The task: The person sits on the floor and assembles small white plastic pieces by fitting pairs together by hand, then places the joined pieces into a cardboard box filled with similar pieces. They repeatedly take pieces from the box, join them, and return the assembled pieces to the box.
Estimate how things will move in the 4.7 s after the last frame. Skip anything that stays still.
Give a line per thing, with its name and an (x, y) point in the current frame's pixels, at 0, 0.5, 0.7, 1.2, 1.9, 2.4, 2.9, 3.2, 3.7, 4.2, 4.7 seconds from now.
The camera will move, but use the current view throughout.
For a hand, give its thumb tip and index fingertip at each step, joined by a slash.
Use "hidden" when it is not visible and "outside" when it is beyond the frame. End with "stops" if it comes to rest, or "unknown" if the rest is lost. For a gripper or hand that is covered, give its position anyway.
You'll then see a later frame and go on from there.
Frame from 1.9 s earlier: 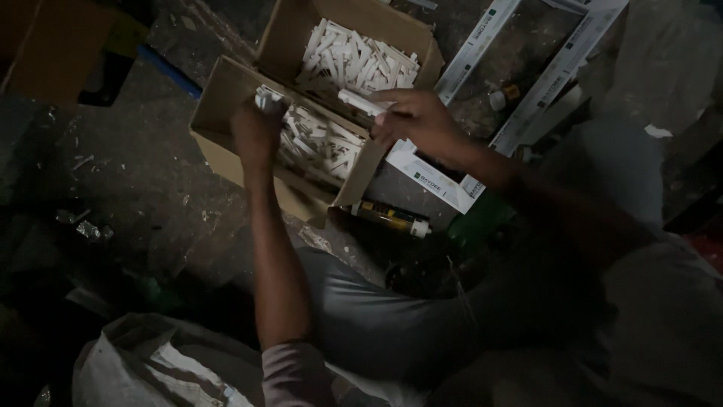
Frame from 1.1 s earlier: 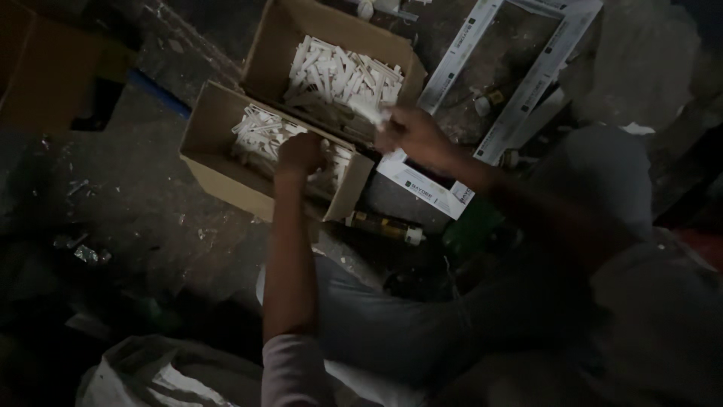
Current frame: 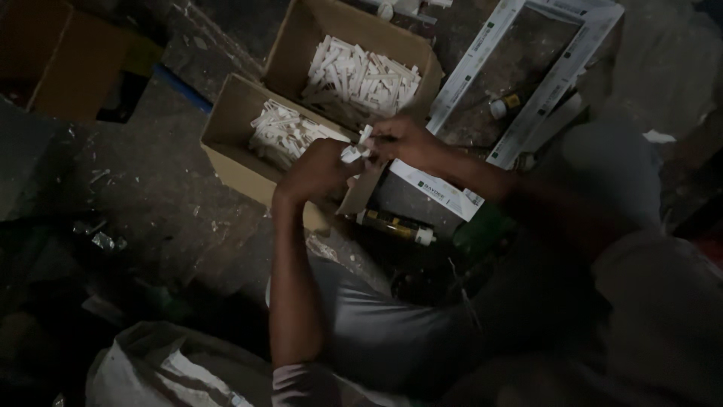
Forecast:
handful of white plastic pieces: (351, 153) (292, 121) (319, 133) (343, 131) (314, 121) (332, 109) (312, 108) (320, 109) (322, 118) (349, 118) (310, 116)
white plastic clip: (366, 136) (349, 136) (359, 126) (357, 136) (364, 105) (371, 103) (357, 108) (360, 109) (349, 111) (382, 128) (357, 128)
left hand: (362, 165)/(359, 160) (314, 125)/(318, 126) (329, 118)/(335, 121) (334, 110)/(351, 116) (328, 99)/(336, 118) (356, 104)/(361, 127) (339, 103)/(343, 123) (345, 101)/(351, 124) (345, 109)/(358, 133) (360, 114)/(367, 133) (328, 109)/(331, 122)
right hand: (368, 144)/(367, 149) (369, 149)/(355, 133) (384, 133)/(364, 120) (358, 141)/(352, 125) (380, 115)/(380, 101) (382, 112)/(380, 97) (382, 120)/(381, 93) (382, 117)/(375, 109) (371, 126)/(358, 106) (391, 127)/(380, 127) (377, 134)/(367, 134)

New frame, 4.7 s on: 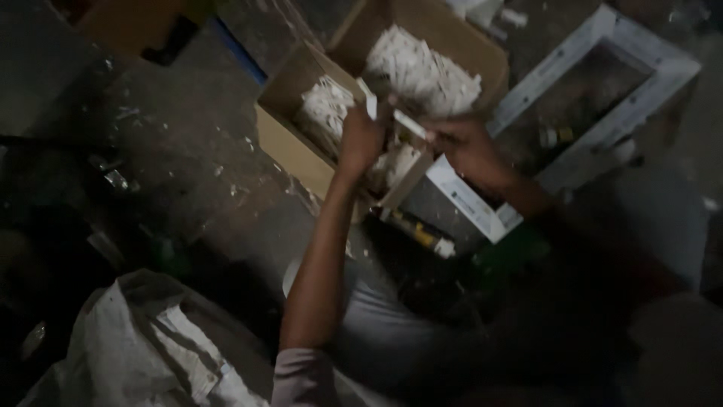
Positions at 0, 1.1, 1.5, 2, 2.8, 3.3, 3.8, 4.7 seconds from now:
handful of white plastic pieces: (369, 102) (370, 111) hidden hidden (320, 127) (396, 137) (424, 144) hidden
white plastic clip: (411, 124) (409, 126) (406, 128) (409, 132) (429, 106) hidden hidden hidden
white plastic clip: hidden hidden hidden hidden hidden (413, 117) (445, 125) (429, 128)
left hand: (390, 98)/(387, 113) (391, 111)/(386, 129) (208, 163)/(208, 158) (64, 248)/(67, 236) (327, 120)/(351, 117) (411, 138)/(418, 140) (440, 138)/(446, 149) (397, 104)/(419, 94)
right hand: (431, 135)/(419, 132) (427, 132)/(413, 125) (431, 136)/(424, 143) (433, 139)/(436, 155) (443, 110)/(445, 113) (458, 134)/(447, 104) (460, 112)/(429, 122) (416, 134)/(414, 135)

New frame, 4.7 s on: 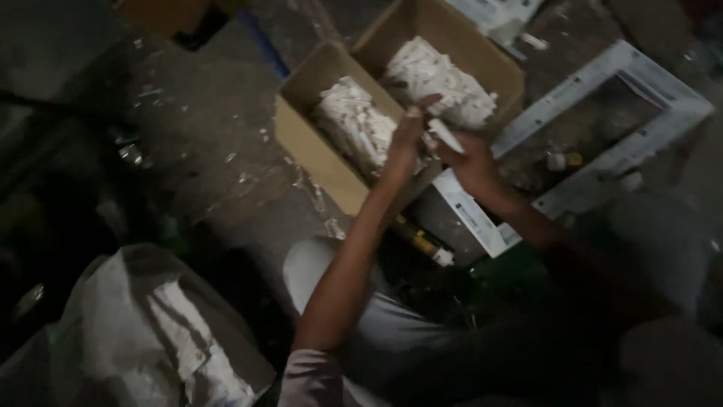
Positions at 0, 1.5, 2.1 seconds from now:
white plastic clip: (445, 136) (419, 129) (426, 118)
left hand: (417, 109)/(440, 102) (406, 119)/(413, 147) (471, 309)/(495, 265)
right hand: (432, 140)/(430, 141) (428, 143)/(421, 123) (444, 131)/(437, 137)

